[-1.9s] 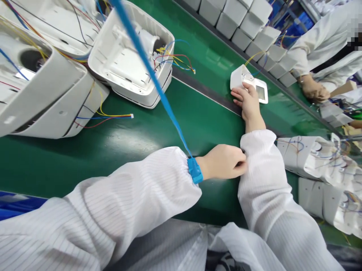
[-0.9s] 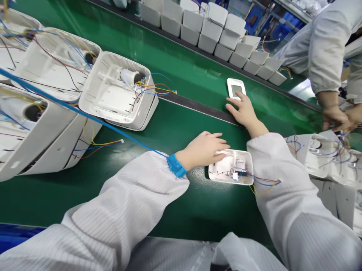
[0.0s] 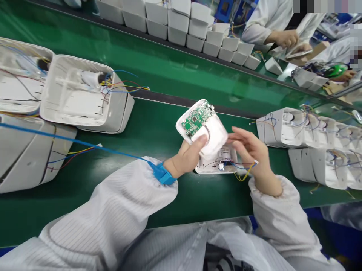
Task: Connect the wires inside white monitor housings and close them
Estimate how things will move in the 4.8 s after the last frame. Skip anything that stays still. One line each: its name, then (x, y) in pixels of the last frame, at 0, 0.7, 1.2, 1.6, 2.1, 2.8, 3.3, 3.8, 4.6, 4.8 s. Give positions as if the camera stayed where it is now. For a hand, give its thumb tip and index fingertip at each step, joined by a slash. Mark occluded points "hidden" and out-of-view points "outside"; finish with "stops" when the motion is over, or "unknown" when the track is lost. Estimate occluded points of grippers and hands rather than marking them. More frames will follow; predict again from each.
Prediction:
white display cover with circuit board: (201, 128) (209, 132) (213, 136) (212, 137) (212, 133) (225, 141) (226, 140) (229, 145) (226, 143) (226, 143)
left hand: (208, 134)/(216, 125) (211, 141)/(218, 131) (212, 147)/(219, 142) (212, 144)/(219, 136) (206, 141)/(221, 129) (217, 155)/(219, 141) (218, 155)/(220, 146) (219, 155)/(225, 145) (220, 153)/(224, 145) (219, 152)/(224, 147)
right hand: (238, 144)/(234, 132) (225, 136)/(223, 145) (223, 135)/(221, 137) (226, 133)/(223, 138) (222, 136)/(225, 138) (221, 141)/(224, 147) (223, 139)/(224, 146) (227, 146)/(227, 126) (223, 145)/(222, 123) (222, 144)/(222, 123)

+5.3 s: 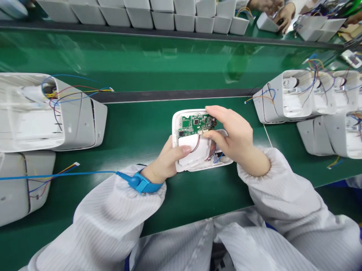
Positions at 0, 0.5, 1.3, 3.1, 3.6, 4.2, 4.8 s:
white display cover with circuit board: (193, 138) (197, 124) (198, 125) hidden hidden (197, 129) (210, 137)
left hand: (196, 147)/(208, 138) (155, 114)/(186, 114) (207, 158)/(190, 109) unknown
right hand: (203, 135)/(202, 109) (212, 131)/(207, 136) (213, 125)/(210, 127) (201, 133)/(202, 137) (203, 144)/(204, 145) (208, 146)/(205, 150) (209, 138)/(207, 140)

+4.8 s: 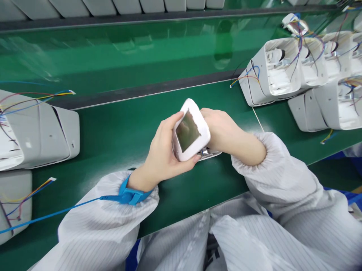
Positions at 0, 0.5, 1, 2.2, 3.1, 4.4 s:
white monitor base housing with wires: (206, 152) (206, 152) (200, 144) (183, 129) (174, 121) (148, 90)
white display cover with circuit board: (190, 130) (200, 143) (198, 139) (189, 143) (184, 136) (160, 116)
left hand: (199, 159)/(187, 114) (203, 171)/(199, 127) (198, 156)/(194, 123) (181, 137)/(182, 122) (171, 127)/(174, 120) unknown
right hand: (194, 131)/(192, 134) (194, 107)/(189, 108) (183, 111)/(184, 105) (184, 118)/(184, 116) (184, 115)/(182, 105) (181, 126)/(181, 105)

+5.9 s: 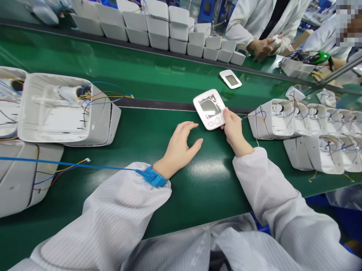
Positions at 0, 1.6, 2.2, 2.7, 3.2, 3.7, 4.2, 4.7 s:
white monitor base housing with wires: (210, 113) (180, 73) stops
white display cover with circuit board: (210, 108) (180, 68) stops
white display cover with circuit board: (231, 79) (222, 77) (202, 127) (218, 140) (212, 137) (211, 134) (217, 135) (210, 133)
left hand: (200, 139)/(198, 126) (203, 141)/(202, 143) (187, 124)/(195, 123) (204, 135)/(207, 144) (198, 131)/(202, 138) (203, 151)/(203, 130) (207, 157)/(211, 125) (201, 146)/(203, 132)
right hand: (224, 108)/(214, 112) (223, 87)/(224, 78) (195, 147)/(193, 141) (202, 144)/(203, 135) (203, 144)/(201, 143) (202, 145)/(201, 144) (206, 143)/(206, 139) (203, 145)/(199, 142)

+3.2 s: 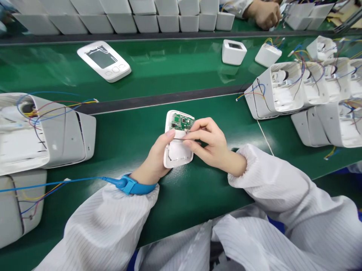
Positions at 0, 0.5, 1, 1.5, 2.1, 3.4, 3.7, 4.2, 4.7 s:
white display cover with circuit board: (179, 139) (175, 135) (186, 135) (175, 133) (183, 136) (182, 138) (180, 135) (173, 134) (156, 132)
white monitor base housing with wires: (268, 55) (268, 55) (268, 55) (268, 55) (268, 55) (268, 55) (268, 55) (268, 55) (201, 57)
left hand: (176, 128)/(187, 134) (186, 151)/(185, 124) (193, 155)/(188, 117) (184, 145)/(186, 127) (190, 155)/(185, 122) (188, 148)/(191, 127) (189, 156)/(184, 121) (185, 143)/(186, 126) (161, 124)/(180, 119)
right hand: (186, 141)/(183, 141) (184, 143)/(183, 142) (187, 141)/(191, 134) (185, 143)/(181, 139) (183, 143)/(187, 148) (188, 144)/(186, 146) (183, 142)/(190, 148) (189, 125)/(192, 133) (190, 75)/(197, 54)

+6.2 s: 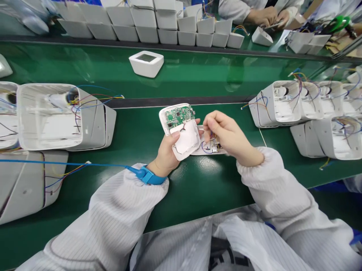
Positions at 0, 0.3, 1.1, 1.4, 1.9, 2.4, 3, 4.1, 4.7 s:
white display cover with circuit board: (180, 131) (183, 132) (192, 136) (194, 135) (194, 136) (194, 140) (194, 140) (207, 125) (190, 127)
left hand: (180, 129)/(196, 121) (185, 135)/(200, 128) (196, 150)/(202, 131) (198, 151)/(203, 130) (197, 149)/(205, 132) (196, 148)/(206, 132) (194, 146)/(205, 134) (200, 145)/(198, 121) (205, 160)/(196, 120)
right hand: (208, 116)/(205, 125) (205, 126)/(207, 130) (202, 137)/(203, 143) (204, 136)/(205, 142) (203, 135)/(208, 140) (204, 141)/(201, 116) (200, 141)/(199, 115) (206, 137)/(203, 144) (210, 137)/(211, 139)

